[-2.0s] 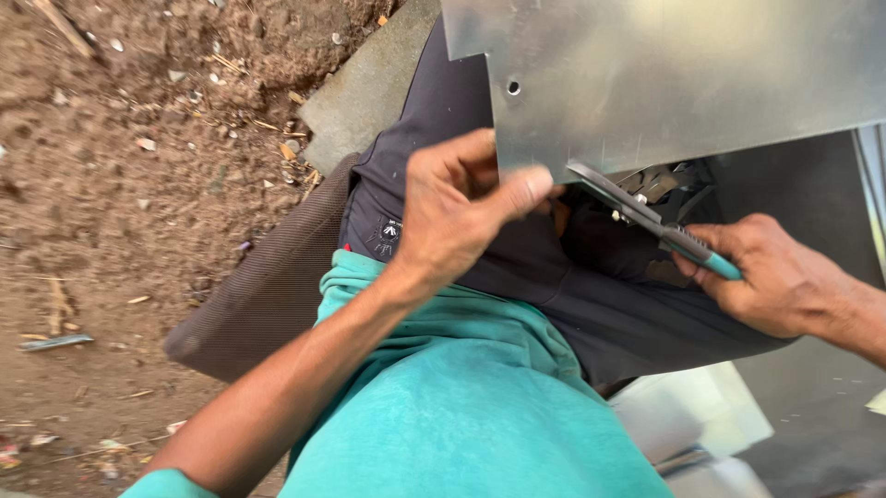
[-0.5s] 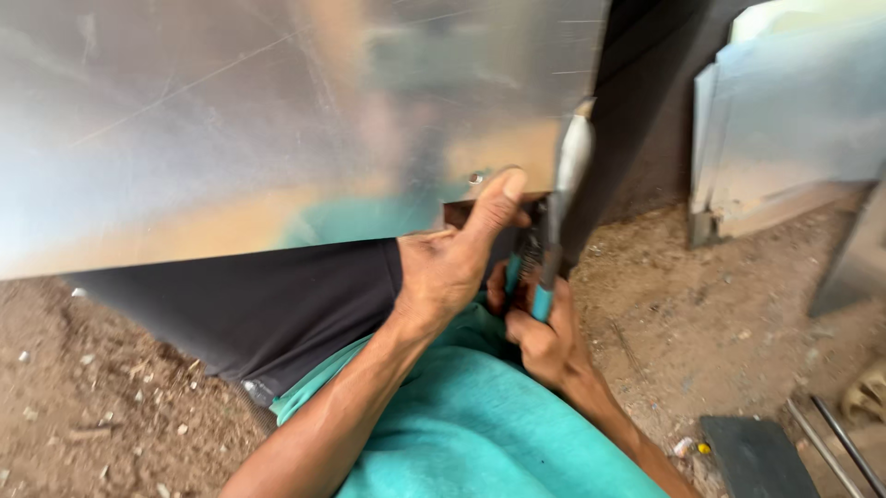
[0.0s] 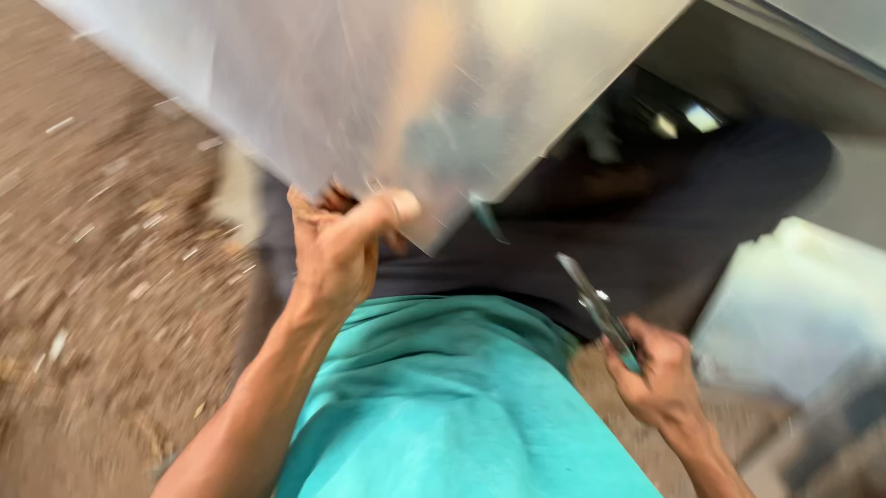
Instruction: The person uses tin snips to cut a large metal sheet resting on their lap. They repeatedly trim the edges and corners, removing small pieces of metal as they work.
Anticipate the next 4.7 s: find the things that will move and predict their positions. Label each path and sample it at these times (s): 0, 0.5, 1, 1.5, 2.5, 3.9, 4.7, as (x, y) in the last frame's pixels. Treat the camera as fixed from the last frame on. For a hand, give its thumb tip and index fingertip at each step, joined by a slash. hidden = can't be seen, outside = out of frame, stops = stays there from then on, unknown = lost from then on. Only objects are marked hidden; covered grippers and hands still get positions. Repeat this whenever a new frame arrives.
large metal sheet: (401, 90) (348, 79) (342, 89) (332, 92) (360, 100) (338, 67) outside
teal-handled tin snips: (602, 315) (572, 215) (558, 186) (504, 233) (578, 186) (462, 237) hidden
left hand: (421, 186)/(416, 184) (388, 227)/(380, 180) (341, 196)/(370, 179) (366, 194)/(368, 171) (350, 198)/(364, 192) (328, 204)/(322, 184) (461, 300)/(467, 291)
right hand: (619, 347)/(626, 349) (604, 301)/(556, 257) (591, 265)/(569, 236) (497, 342)/(475, 299) (627, 244)/(624, 235) (496, 306)/(492, 297) (516, 272)/(509, 252)

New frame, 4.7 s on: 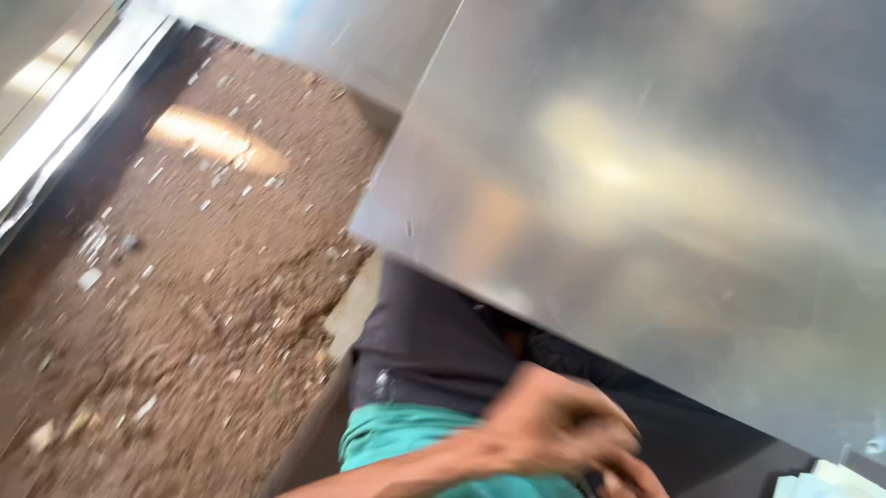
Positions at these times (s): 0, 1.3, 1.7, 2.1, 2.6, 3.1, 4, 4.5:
large metal sheet: (637, 194) (708, 215) (670, 210) (685, 244) (782, 297) (811, 307) (801, 337) (826, 361)
left hand: (611, 432)/(615, 430) (592, 388)/(573, 357) (561, 255)/(559, 274) (707, 390)/(713, 379) (694, 389)/(779, 427) (724, 409)/(816, 437) (708, 408)/(788, 440) (742, 451)/(838, 473)
right hand: (619, 476)/(610, 458) outside outside (660, 416)/(666, 399) outside (781, 463)/(800, 462) outside outside

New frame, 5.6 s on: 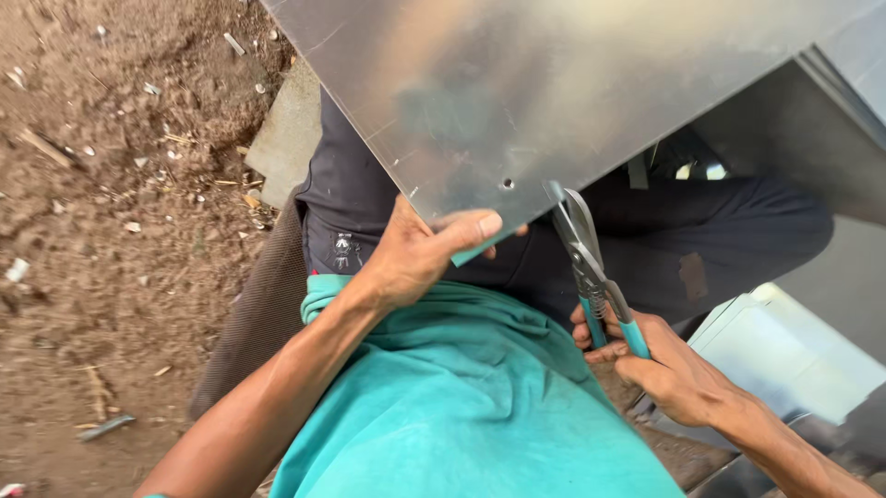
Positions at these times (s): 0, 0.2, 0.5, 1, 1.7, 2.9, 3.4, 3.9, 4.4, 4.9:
large metal sheet: (526, 90) (514, 89) (528, 96) (670, 67) (698, 89) (646, 25) (669, 24) (712, 52) (700, 70) (565, 60)
teal-handled tin snips: (591, 270) (595, 268) (602, 264) (651, 307) (650, 302) (689, 326) (653, 344) (686, 282) (693, 279) (648, 342)
left hand: (489, 227)/(496, 203) (488, 222)/(498, 200) (456, 176)/(436, 147) (747, 205)/(735, 195) (749, 225)/(751, 211) (762, 207)/(754, 188) (731, 201)/(714, 201) (784, 231)/(773, 224) (798, 229)/(789, 223) (528, 133)/(517, 125)
right hand: (629, 368)/(586, 328) (614, 351)/(586, 315) (628, 341)/(626, 330) (617, 391)/(599, 329) (623, 347)/(630, 313) (660, 367)/(646, 354) (608, 377)/(599, 367) (648, 326)/(637, 287) (642, 314)/(637, 298) (655, 407)/(628, 366)

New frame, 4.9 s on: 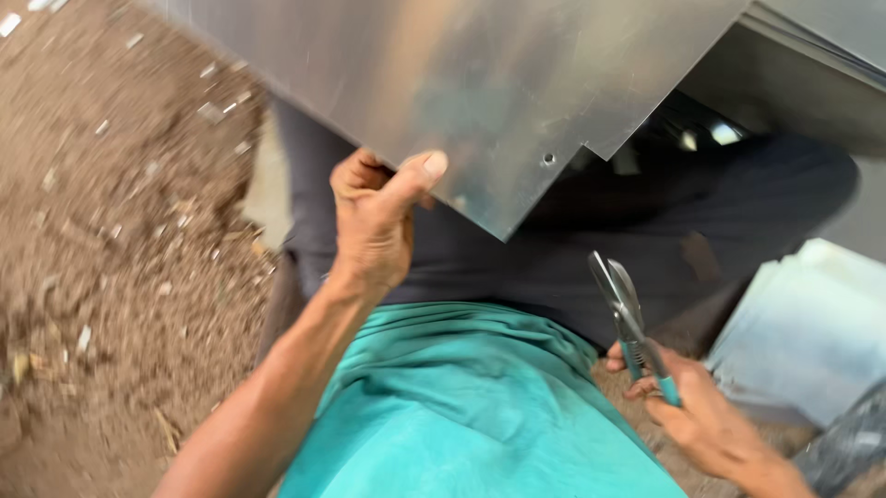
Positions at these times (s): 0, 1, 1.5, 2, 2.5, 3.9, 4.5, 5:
large metal sheet: (471, 83) (420, 87) (493, 78) (589, 59) (588, 56) (607, 61) (612, 64) (594, 46)
teal-handled tin snips: (630, 329) (513, 242) (613, 280) (657, 266) (668, 257) (690, 244) (703, 272) (656, 239)
narrow metal strip offcut: hidden hidden (473, 201) (418, 209) stops
left hand: (448, 164)/(439, 155) (409, 227)/(404, 179) (449, 210)/(455, 168) (713, 187)/(714, 180) (711, 185)/(703, 173) (722, 170)/(711, 164) (716, 167)/(713, 159) (707, 168)/(703, 153)
right hand: (643, 397)/(613, 357) (539, 319)/(529, 304) (622, 340)/(618, 338) (602, 341)/(586, 303) (621, 329)/(607, 312) (641, 298)/(629, 279) (721, 352)/(707, 349) (584, 321)/(578, 292)

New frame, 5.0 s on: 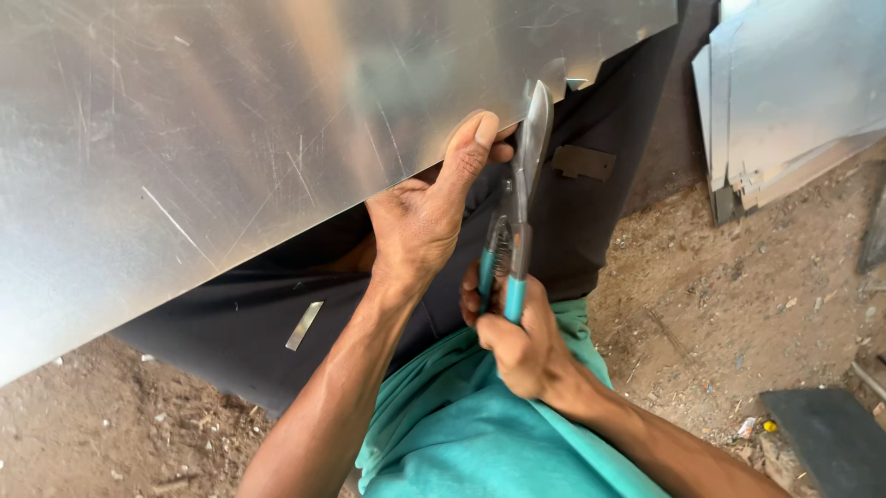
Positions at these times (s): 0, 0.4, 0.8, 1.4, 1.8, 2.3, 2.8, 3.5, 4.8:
large metal sheet: (277, 125) (241, 125) (244, 125) (237, 159) (275, 162) (261, 168) (238, 165) (240, 162) (98, 341)
teal-handled tin snips: (516, 208) (569, 227) (553, 265) (537, 267) (528, 232) (531, 215) (496, 224) (611, 185) (358, 308)
left hand: (477, 147)/(476, 123) (519, 97)/(499, 93) (495, 118)/(494, 103) (313, 232)/(324, 216) (380, 223)/(402, 203) (422, 186)/(428, 163) (465, 156)/(465, 131) (477, 128)/(469, 116) (162, 393)/(216, 352)
right hand: (489, 333)/(476, 302) (586, 283)/(589, 267) (560, 327)/(554, 320) (566, 324)/(569, 328) (593, 309)/(558, 282) (562, 306)/(532, 272) (474, 318)/(469, 305) (593, 269)/(570, 250) (450, 354)/(421, 326)

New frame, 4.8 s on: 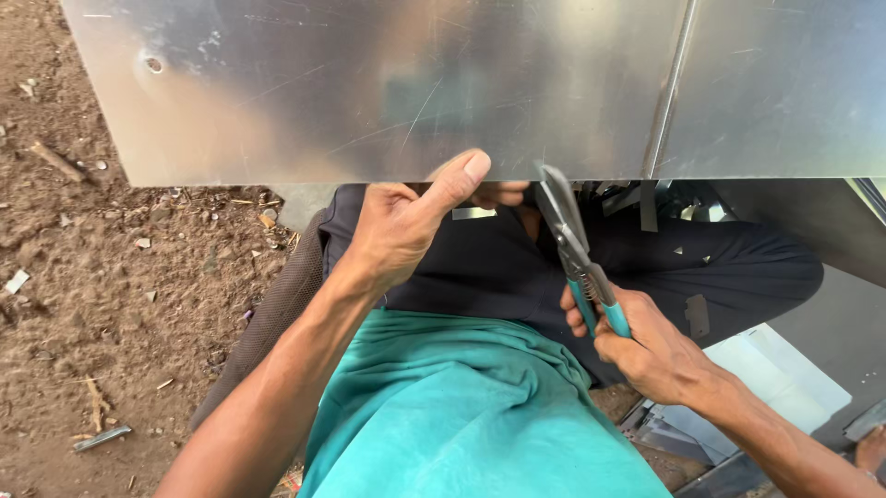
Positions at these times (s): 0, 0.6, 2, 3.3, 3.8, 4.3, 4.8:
large metal sheet: (471, 90) (496, 97) (491, 39) (689, 85) (670, 71) (660, 45) (688, 97)
teal-handled tin snips: (579, 256) (621, 256) (699, 343) (699, 343) (699, 343) (699, 343) (619, 382)
small dark metal template: (698, 315) (698, 315) (694, 281) (818, 286) hidden hidden hidden
left hand: (470, 171)/(494, 183) (515, 177)/(530, 175) (332, 124)/(322, 127) (708, 228)/(671, 243) (687, 233)/(663, 244) (653, 212)/(627, 216) (707, 250)/(689, 249)
right hand: (604, 347)/(571, 310) (642, 339)/(626, 323) (687, 289)/(714, 275) (828, 298)/(815, 275) (775, 283)/(766, 264) (704, 328)/(716, 311) (582, 412)/(582, 400)

